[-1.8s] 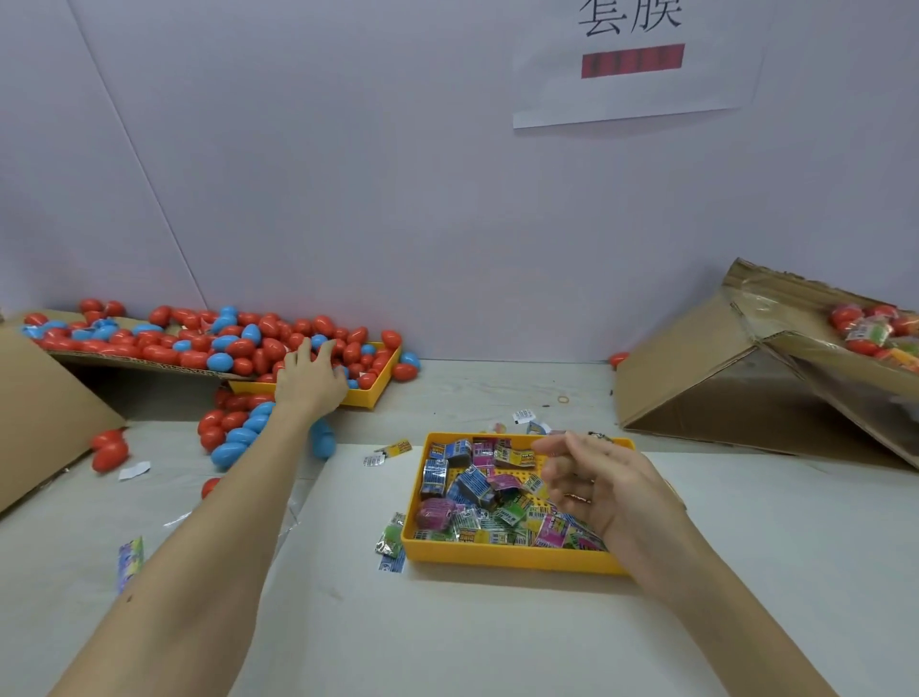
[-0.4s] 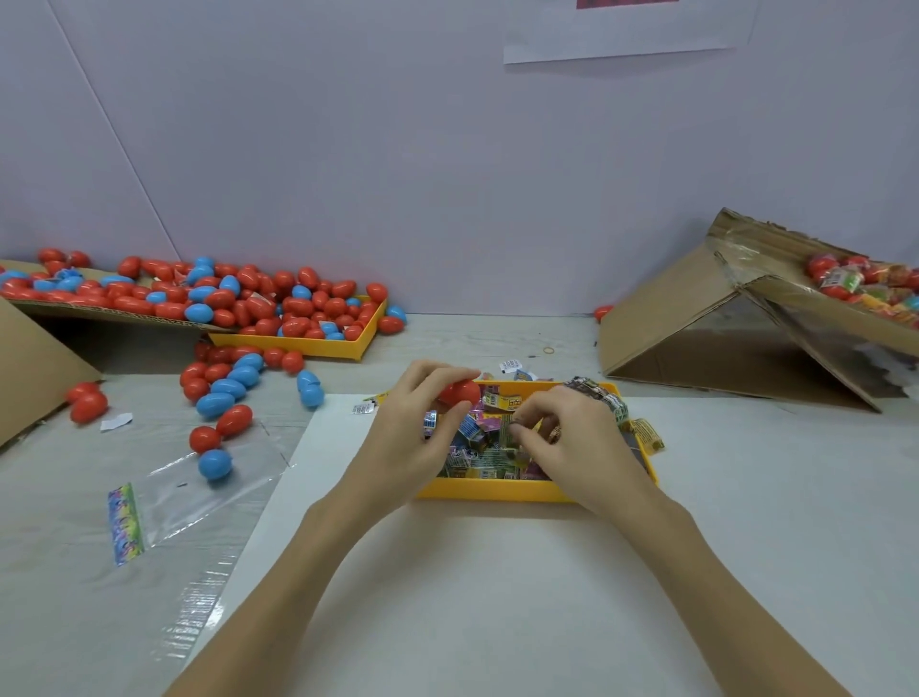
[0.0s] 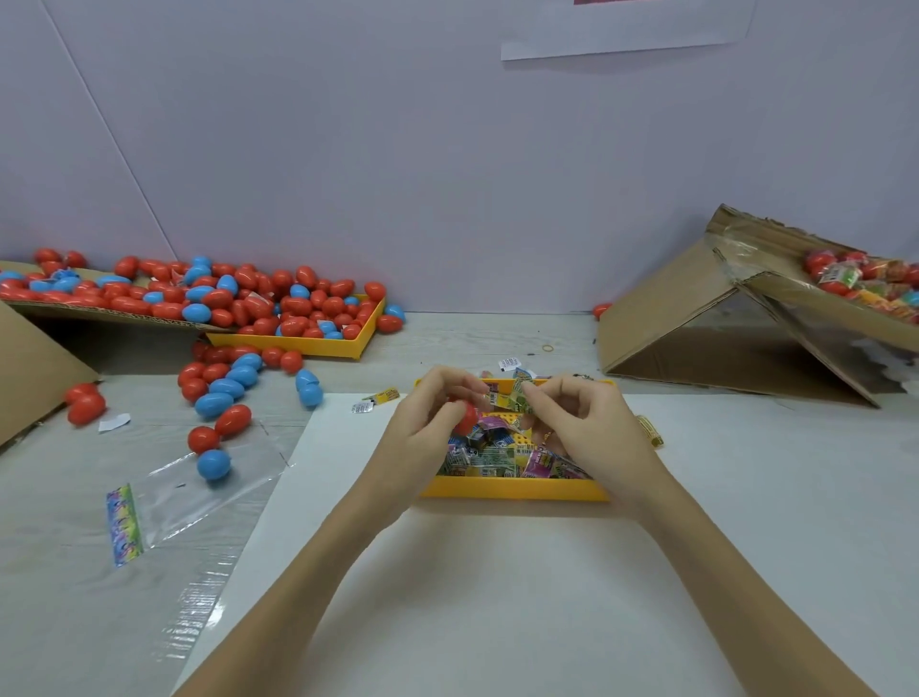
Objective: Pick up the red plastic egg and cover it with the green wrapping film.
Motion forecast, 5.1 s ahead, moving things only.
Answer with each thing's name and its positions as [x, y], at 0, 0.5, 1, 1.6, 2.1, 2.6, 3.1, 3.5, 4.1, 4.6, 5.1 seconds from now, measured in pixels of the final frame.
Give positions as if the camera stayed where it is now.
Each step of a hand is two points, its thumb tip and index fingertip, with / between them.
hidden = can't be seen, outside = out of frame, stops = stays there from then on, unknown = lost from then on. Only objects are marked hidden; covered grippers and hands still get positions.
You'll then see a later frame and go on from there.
red plastic egg: [465, 418] [450, 423] [452, 427] [455, 430] [443, 423] [482, 405] [499, 405] [500, 408] [495, 408] stops
green wrapping film: [523, 384] [491, 381] [512, 402] [513, 410] [509, 412] [527, 384] [526, 385] [526, 382] [514, 395] stops
left hand: [459, 398]/[485, 397] [488, 389]/[492, 401] [472, 361]/[503, 390] [508, 417]/[507, 428] [492, 402]/[495, 410] [501, 428]/[477, 382] [499, 404]/[512, 372] [499, 411]/[509, 377] [500, 416]/[508, 376] [502, 415]/[504, 381] [498, 418]/[489, 375]
right hand: [524, 386]/[523, 411] [528, 377]/[520, 388] [513, 403]/[499, 385] [521, 410]/[489, 384] [503, 425]/[509, 411] [535, 386]/[528, 391] [535, 381]/[527, 379] [534, 378]/[525, 380] [522, 394]/[516, 396] [512, 399]/[530, 373] [508, 399]/[496, 405]

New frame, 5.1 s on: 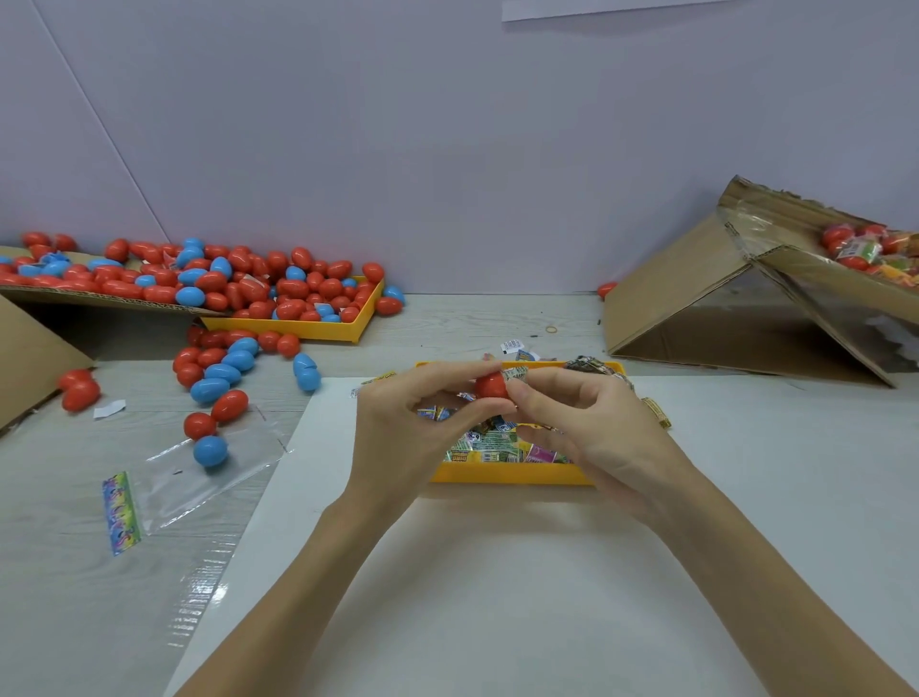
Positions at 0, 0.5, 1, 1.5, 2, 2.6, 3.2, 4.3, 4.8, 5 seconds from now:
red plastic egg: [492, 388] [494, 397] [506, 389] [503, 393] [504, 396] [509, 403] [510, 397] [594, 309] hidden hidden
green wrapping film: [514, 377] [507, 406] [518, 406] [507, 410] [511, 397] [511, 400] [524, 400] [600, 315] hidden hidden
left hand: [500, 402]/[491, 358] [495, 413]/[483, 359] [512, 404]/[511, 355] [495, 396]/[502, 360] [489, 384]/[504, 359] [493, 381]/[517, 372] [506, 401]/[514, 364] [427, 343]/[449, 339] [398, 350]/[402, 340] [349, 353]/[319, 330]
right hand: [511, 382]/[498, 389] [506, 384]/[487, 406] [516, 377]/[489, 398] [508, 380]/[480, 397] [509, 381]/[480, 395] [507, 391]/[470, 389] [517, 373]/[486, 386] [620, 287]/[572, 304] [615, 316]/[560, 333] [577, 340]/[535, 372]

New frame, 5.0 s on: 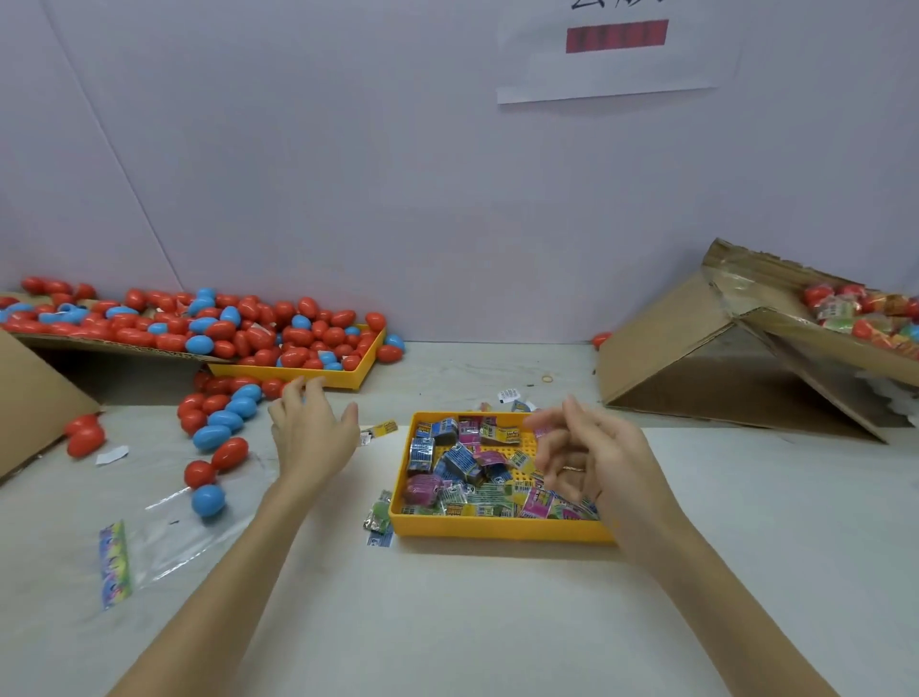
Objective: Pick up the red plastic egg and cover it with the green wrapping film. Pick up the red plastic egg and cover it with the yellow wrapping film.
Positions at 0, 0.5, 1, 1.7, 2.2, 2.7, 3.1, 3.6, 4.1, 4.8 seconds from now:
red plastic egg: hidden hidden hidden [481, 437] [458, 428] [458, 443] [452, 442] [484, 449] [451, 462] [481, 440]
yellow wrapping film: hidden hidden hidden hidden hidden [513, 441] [495, 439] [526, 421] [509, 448] [541, 426]
left hand: [348, 402]/[321, 379] [368, 371]/[363, 332] [356, 336]/[352, 337] [486, 446]/[490, 426] [476, 429]/[485, 416] [494, 449]/[493, 424] [483, 436]/[483, 433] [517, 466]/[509, 434] [502, 456]/[497, 450] [493, 449]/[496, 423]
right hand: [565, 398]/[526, 428] [537, 427]/[521, 459] [523, 435]/[507, 465] [527, 456]/[499, 443] [497, 471]/[493, 466] [521, 433]/[492, 437] [497, 446]/[488, 438] [537, 419]/[528, 416] [510, 451]/[501, 417] [543, 421]/[536, 422]

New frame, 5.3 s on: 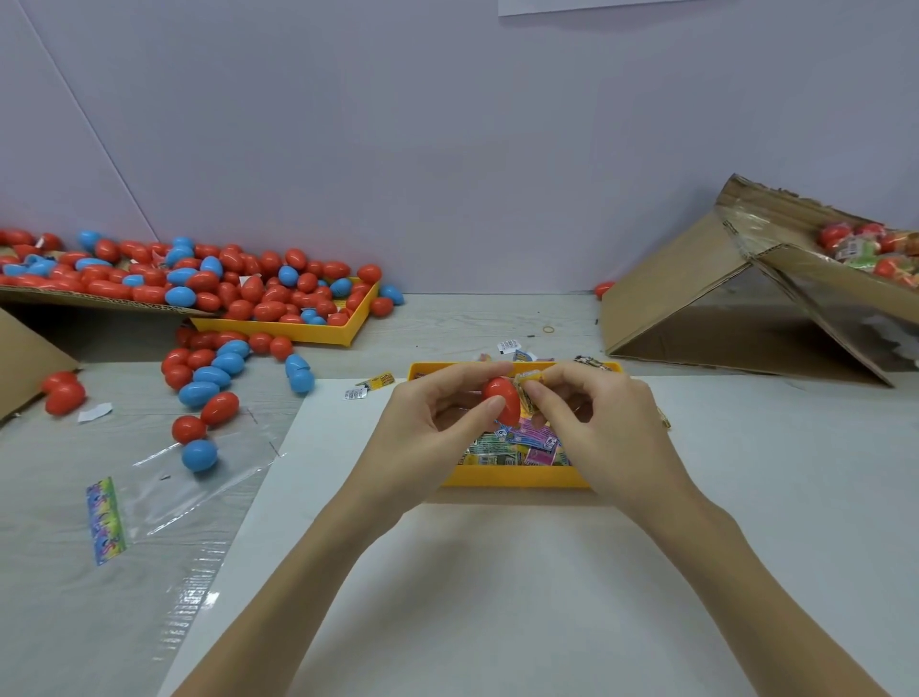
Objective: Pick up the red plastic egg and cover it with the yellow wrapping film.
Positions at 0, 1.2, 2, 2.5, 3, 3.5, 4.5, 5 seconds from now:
red plastic egg: [501, 401] [491, 393] [479, 391] [478, 385] [485, 383] [492, 384] [498, 377] [501, 377]
yellow wrapping film: [527, 388] [529, 381] [506, 388] [507, 379] [518, 382] [519, 379] [514, 392] [514, 392]
left hand: [501, 400]/[514, 367] [492, 384]/[504, 364] [486, 388]/[488, 369] [485, 370]/[481, 367] [502, 394]/[482, 362] [509, 405]/[483, 363] [495, 386]/[493, 342] [505, 400]/[497, 344]
right hand: [530, 382]/[528, 398] [540, 367]/[527, 383] [509, 396]/[512, 405] [521, 385]/[508, 380] [533, 364]/[521, 367] [519, 388]/[507, 382] [524, 376]/[497, 373] [520, 372]/[489, 383]

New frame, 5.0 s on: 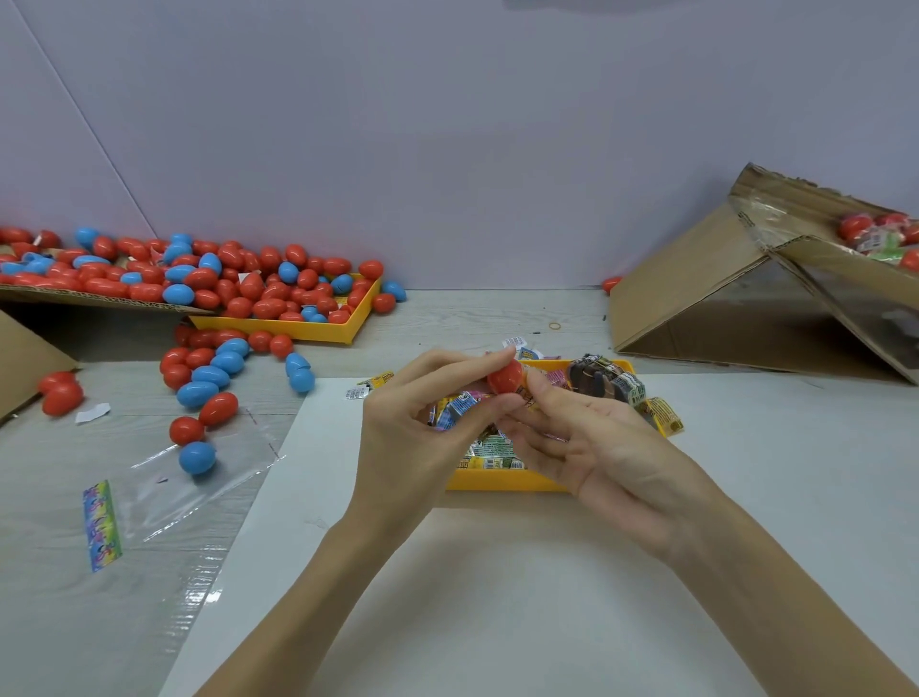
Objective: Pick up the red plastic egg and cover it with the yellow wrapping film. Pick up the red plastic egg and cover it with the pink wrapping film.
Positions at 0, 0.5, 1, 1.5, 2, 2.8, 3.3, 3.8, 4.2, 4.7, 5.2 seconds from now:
red plastic egg: [507, 378] [522, 400] [859, 188] hidden hidden hidden hidden hidden hidden hidden hidden
yellow wrapping film: [520, 394] [523, 399] [866, 188] hidden hidden hidden hidden hidden hidden hidden hidden
red plastic egg: hidden hidden hidden hidden hidden hidden [450, 391] [478, 387] [479, 387] [489, 401] [490, 407]
pink wrapping film: hidden hidden hidden hidden hidden [544, 435] [542, 429] [535, 384] [533, 372] [521, 385] [510, 392]
left hand: [510, 402]/[502, 344] [497, 397]/[500, 351] [467, 367]/[486, 369] [354, 319]/[351, 315] [289, 299]/[272, 282] [440, 339]/[433, 412] [435, 371]/[503, 355] [501, 405]/[497, 350] [494, 396]/[499, 368] [485, 387]/[499, 373] [487, 404]/[502, 371]
right hand: [527, 373]/[494, 385] [526, 380]/[492, 406] [798, 200]/[724, 189] [593, 323]/[550, 338] [557, 340]/[512, 371] [541, 372]/[529, 394] [529, 427]/[538, 423] [536, 374]/[522, 384] [528, 373]/[523, 381] [524, 376]/[516, 385] [512, 380]/[506, 393]

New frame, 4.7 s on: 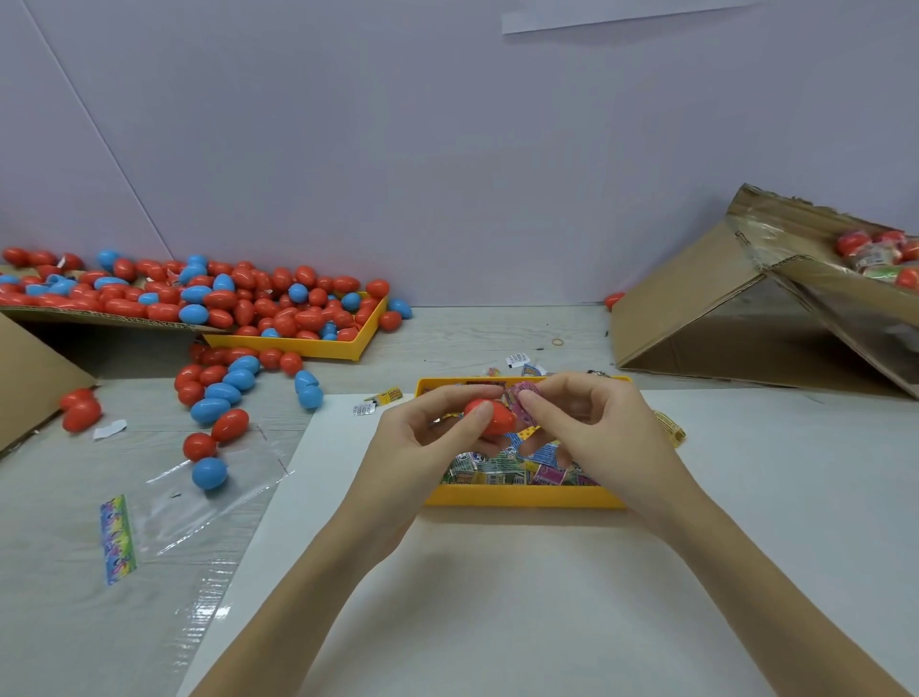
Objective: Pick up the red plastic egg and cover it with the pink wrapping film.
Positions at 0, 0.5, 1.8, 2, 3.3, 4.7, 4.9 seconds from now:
red plastic egg: [491, 418] [491, 424] [481, 401] [486, 403] [409, 377] [239, 432] [239, 432]
pink wrapping film: [521, 402] [510, 409] [506, 396] [511, 390] [523, 394] [536, 386] [524, 392]
red plastic egg: hidden hidden hidden hidden hidden [458, 400] [466, 422]
left hand: [487, 405]/[501, 391] [489, 421]/[503, 389] [488, 420]/[483, 360] [491, 422]/[486, 359] [426, 387]/[420, 345] [460, 396]/[482, 381] [482, 399]/[477, 396]
right hand: [525, 393]/[517, 402] [513, 398]/[508, 410] [512, 397]/[506, 384] [514, 401]/[510, 388] [524, 393]/[517, 391] [542, 378]/[529, 384] [531, 382]/[518, 389]

